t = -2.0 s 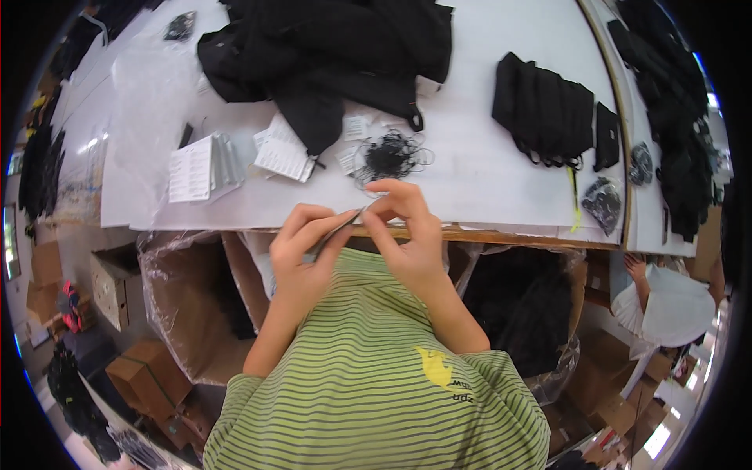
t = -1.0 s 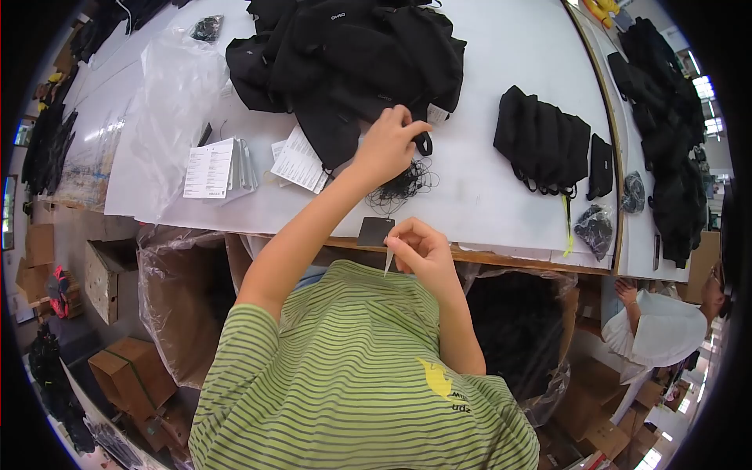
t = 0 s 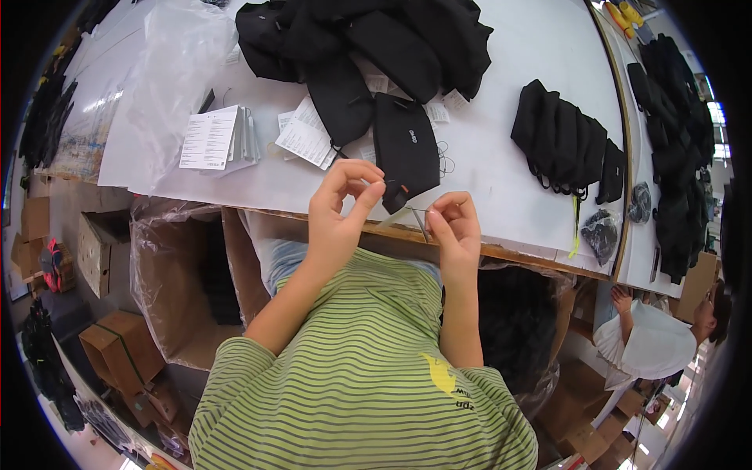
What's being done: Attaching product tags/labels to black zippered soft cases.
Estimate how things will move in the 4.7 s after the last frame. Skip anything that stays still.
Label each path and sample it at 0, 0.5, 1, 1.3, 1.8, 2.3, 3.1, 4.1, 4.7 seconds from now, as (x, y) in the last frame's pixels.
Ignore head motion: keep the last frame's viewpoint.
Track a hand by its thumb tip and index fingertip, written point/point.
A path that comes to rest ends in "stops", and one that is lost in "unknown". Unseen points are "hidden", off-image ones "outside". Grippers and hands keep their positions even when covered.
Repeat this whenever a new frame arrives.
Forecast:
black zippered soft case: (405, 147) (412, 151) (412, 151) (412, 151) (412, 151) (412, 151) (412, 151) (435, 165) (416, 203)
black and white hang tag set with cord: (407, 219) (418, 212) (425, 212) (424, 212) (422, 242) (420, 272) (415, 240) (397, 252) (397, 252)
left hand: (386, 189)/(381, 180) (408, 222)/(407, 219) (415, 232)/(409, 232) (415, 237)/(408, 237) (425, 251)/(408, 231) (417, 248)/(398, 225) (417, 271)/(407, 264) (399, 211)/(404, 190) (392, 216)/(408, 201)
right hand: (428, 213)/(434, 205) (441, 210)/(446, 195) (436, 226)/(441, 212) (435, 230)/(438, 214) (419, 233)/(424, 216) (422, 230)/(425, 215) (429, 206)/(432, 196) (452, 197)/(457, 194) (463, 231)/(470, 225)

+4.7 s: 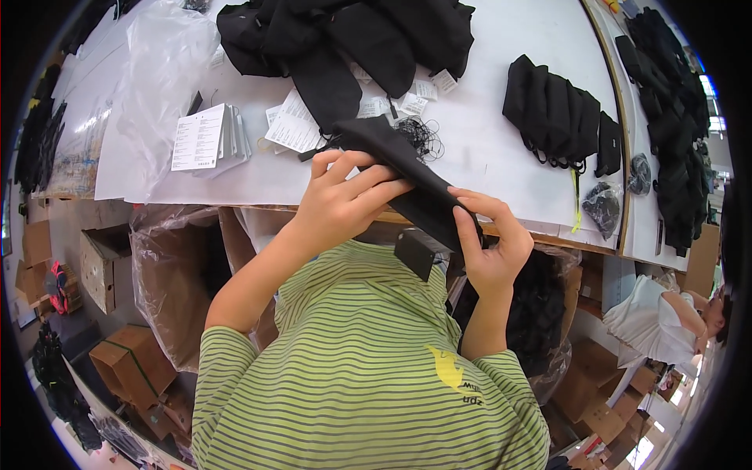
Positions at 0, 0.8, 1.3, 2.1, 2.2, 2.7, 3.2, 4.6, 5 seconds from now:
black zippered soft case: (405, 179) (362, 165) (360, 179) (366, 180) (364, 183) (370, 187) (359, 186) (333, 148) (401, 204)
black and white hang tag set with cord: (417, 253) (417, 253) (433, 226) (521, 171) (504, 157) (482, 136) hidden hidden hidden
left hand: (385, 199)/(400, 180) (355, 195)/(350, 184) (361, 198)/(353, 189) (359, 191)/(355, 178) (361, 195)/(358, 182) (360, 202)/(360, 186) (364, 197)/(360, 188) (360, 173)/(357, 154) (413, 221)/(414, 200)
right hand: (459, 206)/(465, 200) (407, 235)/(431, 176) (437, 215)/(446, 213) (529, 169)/(519, 169) (505, 147)/(490, 147) (485, 130)/(484, 147) (385, 207)/(391, 192) (412, 187)/(408, 185) (463, 147)/(452, 131)

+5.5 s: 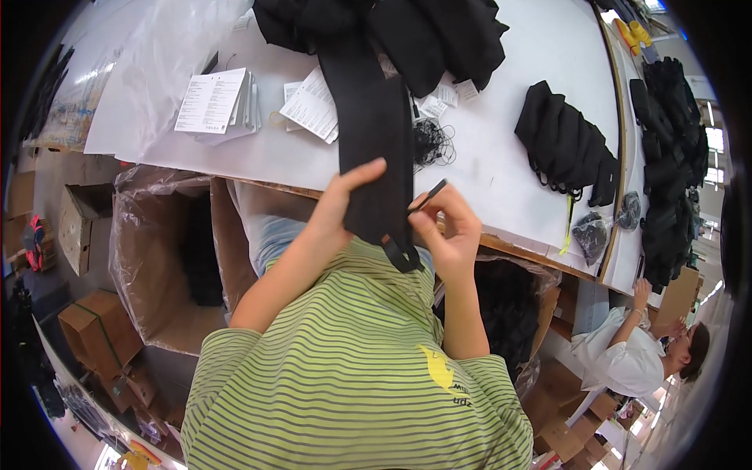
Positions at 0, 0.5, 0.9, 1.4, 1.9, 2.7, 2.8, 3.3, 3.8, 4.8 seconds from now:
black zippered soft case: (378, 164) (376, 157) (372, 190) (584, 155) (596, 161) hidden hidden hidden hidden hidden
black and white hang tag set: hidden hidden hidden hidden (215, 100) (214, 92) (208, 90) (210, 88) (355, 171) (370, 210)
thin black tag cord: hidden hidden hidden hidden hidden (451, 139) (470, 119) (526, 99) (423, 200) (396, 193)
left hand: (381, 163)/(393, 169) (371, 165)/(382, 155) (336, 186)/(307, 153) (322, 171)/(330, 171) (350, 181)/(349, 173) (223, 103)/(203, 87) (220, 100)/(206, 86) (215, 99)/(213, 87) (345, 175)/(349, 162) (373, 206)/(381, 191)
right hand: (411, 214)/(418, 209) (414, 221)/(426, 199) (411, 224)/(415, 207) (579, 194)/(586, 188) (589, 171)/(601, 174) (463, 137)/(467, 136) (488, 114)/(491, 113) (559, 98)/(561, 97) (429, 188)/(430, 187) (396, 197)/(397, 189)

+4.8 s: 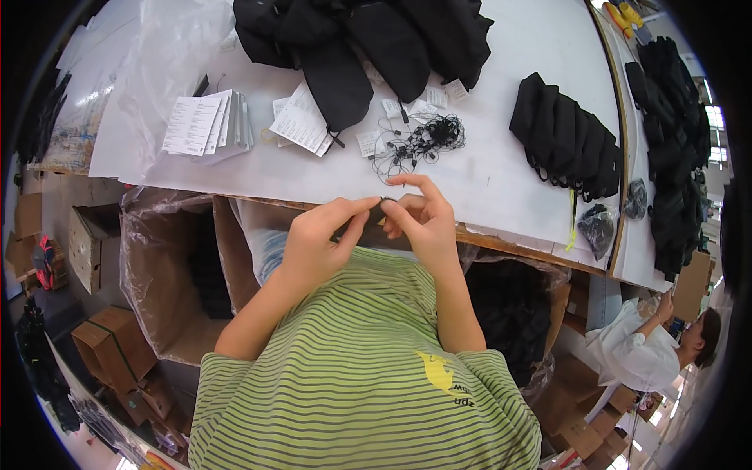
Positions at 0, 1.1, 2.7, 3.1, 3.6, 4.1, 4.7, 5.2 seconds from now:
black zippered soft case: (390, 51) (390, 51) (361, 163) (369, 164) stops
black and white hang tag set: (358, 221) (371, 222) (357, 247) (381, 244) (388, 235) (385, 231) (384, 235) (375, 222)
thin black tag cord: (385, 201) (393, 201) (360, 213) (374, 216) (380, 228) (387, 235) (385, 237) (372, 240)
left hand: (363, 216)/(370, 200) (377, 167)/(380, 163) (327, 204)/(324, 199) (347, 221)/(346, 215) (360, 234)/(358, 227) (377, 247)/(374, 240) (375, 249)/(369, 242) (369, 252)/(364, 245)
right hand: (385, 206)/(387, 197) (400, 202)/(394, 204) (376, 216)/(381, 208) (402, 218)/(408, 209) (406, 222)/(409, 211) (393, 223)/(398, 211) (389, 226)/(397, 208) (374, 237)/(381, 216)

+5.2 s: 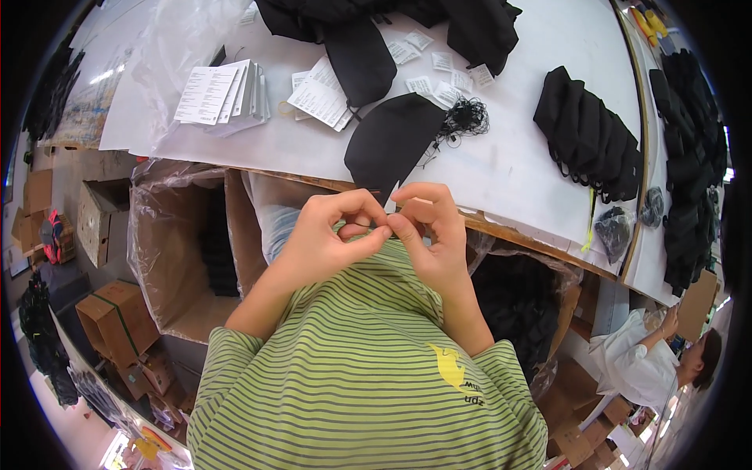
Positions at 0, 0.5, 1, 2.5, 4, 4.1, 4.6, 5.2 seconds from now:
black zippered soft case: (390, 141) (399, 147) (397, 143) (403, 166) (408, 172) (407, 171) (406, 165) (413, 178)
black and white hang tag set: (391, 202) (408, 235) (412, 239) hidden (448, 227) (453, 239) (495, 255) (558, 204)
thin black tag cord: (388, 220) hidden hidden hidden (460, 216) (465, 215) (481, 223) (513, 197)
left hand: (384, 233)/(378, 225) (383, 165)/(357, 141) (370, 177)/(366, 163) (389, 182)/(400, 170) (394, 189)/(399, 169) (394, 186)/(402, 163) (389, 178)/(401, 152) (395, 192)/(390, 177)
right hand: (390, 217)/(399, 195) (424, 195)/(419, 186) (426, 179)/(426, 163) (433, 168)/(439, 174) (451, 220)/(456, 206) (460, 221)/(457, 216) (481, 258)/(493, 232) (557, 209)/(549, 209)

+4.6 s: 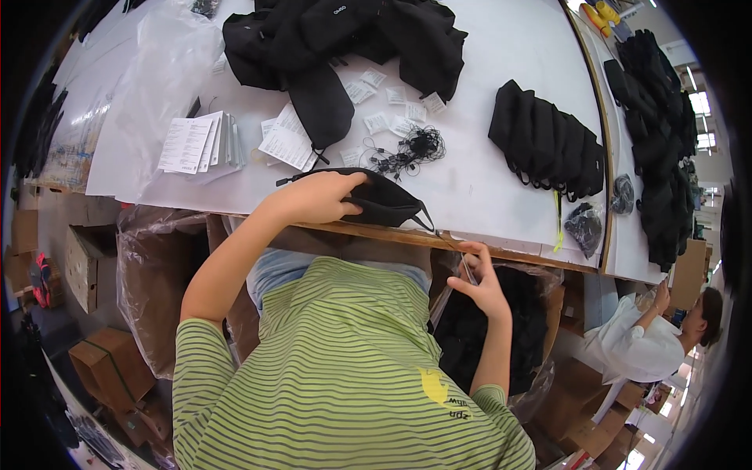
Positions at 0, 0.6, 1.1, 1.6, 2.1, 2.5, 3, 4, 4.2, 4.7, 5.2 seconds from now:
black zippered soft case: (370, 197) (374, 208) (381, 259) (379, 253) (375, 270) (389, 242) (335, 184) (380, 224) (381, 231) (344, 198) (348, 198)
black and white hang tag set: (468, 270) (521, 212) (438, 187) (382, 236) hidden hidden hidden hidden hidden hidden hidden
thin black tag cord: (449, 242) (477, 213) hidden hidden hidden hidden hidden hidden hidden hidden hidden
left hand: (357, 211)/(366, 186) (362, 223)/(357, 210) (370, 277)/(361, 261) (368, 278)/(374, 263) (357, 169)/(354, 150) (352, 165)/(344, 150) (343, 208)/(347, 183) (383, 237)/(387, 215) (382, 240)/(389, 219) (336, 192)/(352, 206) (336, 189)/(352, 201)
right hand: (454, 275)/(462, 248) (520, 216)/(513, 218) (449, 185)/(439, 202) (397, 257)/(407, 254) (400, 301)/(414, 289) (415, 273)/(434, 267) (380, 231)/(387, 217) (422, 183)/(433, 181) (432, 184)/(443, 183) (372, 279)/(382, 268) (374, 283)/(381, 271)

